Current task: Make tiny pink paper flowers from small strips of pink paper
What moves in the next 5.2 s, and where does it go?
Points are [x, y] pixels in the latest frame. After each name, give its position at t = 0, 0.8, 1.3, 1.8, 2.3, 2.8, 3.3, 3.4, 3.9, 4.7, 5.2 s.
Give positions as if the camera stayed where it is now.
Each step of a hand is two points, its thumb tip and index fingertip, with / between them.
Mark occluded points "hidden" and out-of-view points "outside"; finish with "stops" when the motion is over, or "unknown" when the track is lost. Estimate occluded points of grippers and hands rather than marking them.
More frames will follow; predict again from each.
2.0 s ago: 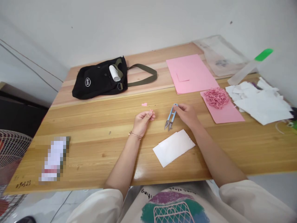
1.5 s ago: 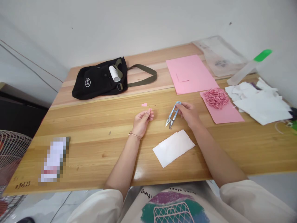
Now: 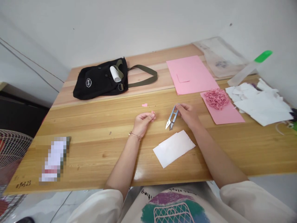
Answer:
small pink paper flower: [153, 114] [153, 115] [155, 115] [158, 116] [159, 119] [162, 120] [162, 120] [163, 120] [163, 120] [163, 119] [161, 117]
left hand: [154, 115]/[154, 117] [156, 116]/[153, 117] [157, 117]/[156, 116] [161, 119]/[159, 119] [162, 121]/[161, 120] [163, 122]/[162, 122] [164, 122]/[163, 122] [164, 122]/[163, 122] [165, 121]/[164, 122] [163, 119]/[164, 120] [161, 118]/[162, 119]
right hand: [176, 104]/[175, 110] [176, 105]/[175, 110] [177, 104]/[175, 110] [176, 106]/[177, 111] [164, 117]/[164, 119] [163, 121]/[160, 118] [163, 123]/[161, 118] [164, 123]/[161, 118] [163, 121]/[162, 119] [164, 119]/[163, 118] [165, 116]/[164, 116]

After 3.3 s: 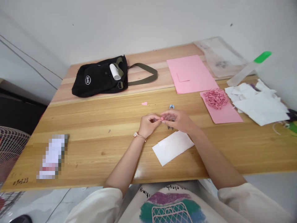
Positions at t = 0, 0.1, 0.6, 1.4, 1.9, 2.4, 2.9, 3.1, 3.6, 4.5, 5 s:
small pink paper flower: [162, 119] [162, 119] [163, 119] [162, 117] [161, 116] [163, 118] [162, 118] [163, 119] [165, 116] [231, 96] [226, 99]
left hand: [163, 121]/[163, 121] [163, 121]/[163, 120] [165, 120]/[163, 120] [163, 118]/[163, 119] [161, 116]/[162, 117] [162, 119]/[162, 121] [162, 119]/[163, 122] [162, 119]/[163, 122] [159, 115]/[161, 120] stops
right hand: [163, 122]/[160, 117] [163, 122]/[160, 117] [163, 119]/[162, 118] [163, 117]/[163, 116] [165, 114]/[164, 114] [163, 121]/[160, 116] [163, 121]/[161, 118] [163, 120]/[161, 118] [166, 117]/[165, 114] [233, 97]/[232, 96] [228, 100]/[224, 99]

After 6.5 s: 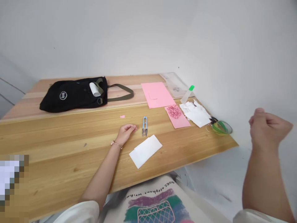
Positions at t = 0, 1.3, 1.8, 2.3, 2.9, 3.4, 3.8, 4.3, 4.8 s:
left hand: [136, 127]/[136, 130] [131, 126]/[133, 126] [132, 125]/[133, 126] [132, 125]/[133, 126] [131, 124]/[133, 125] [121, 122]/[117, 117] stops
right hand: [256, 112]/[249, 120] [125, 117]/[125, 117] [125, 115]/[124, 117] [121, 117]/[120, 116] [121, 116]/[121, 115] [124, 116]/[122, 116] [123, 118]/[121, 116] [122, 118]/[121, 117] [120, 118]/[121, 118]

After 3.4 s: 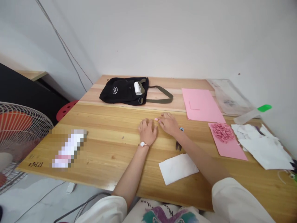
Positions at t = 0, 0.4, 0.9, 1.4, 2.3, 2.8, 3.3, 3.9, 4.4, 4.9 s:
blue thread snips: [180, 139] [180, 139] [180, 139] [180, 139] [180, 139] [180, 139] [180, 139] [179, 139] [184, 134] [177, 134]
small pink paper strip: [156, 120] [156, 120] [156, 120] [155, 120] [172, 120] [174, 129] [172, 141] [169, 137] [166, 134] [168, 135]
left hand: [156, 127]/[153, 120] [156, 127]/[154, 121] [156, 127]/[154, 121] [155, 127]/[154, 120] [145, 118]/[146, 118] [150, 119]/[155, 119] [171, 141]/[171, 142] [170, 138]/[170, 137] [166, 133]/[167, 134] [168, 135]/[169, 136]
right hand: [159, 121]/[157, 119] [159, 123]/[156, 120] [158, 122]/[155, 120] [156, 121]/[155, 121] [172, 120]/[173, 123] [174, 129]/[175, 133] [174, 141]/[174, 143] [184, 134]/[178, 134] [184, 136]/[182, 134] [170, 135]/[171, 136]

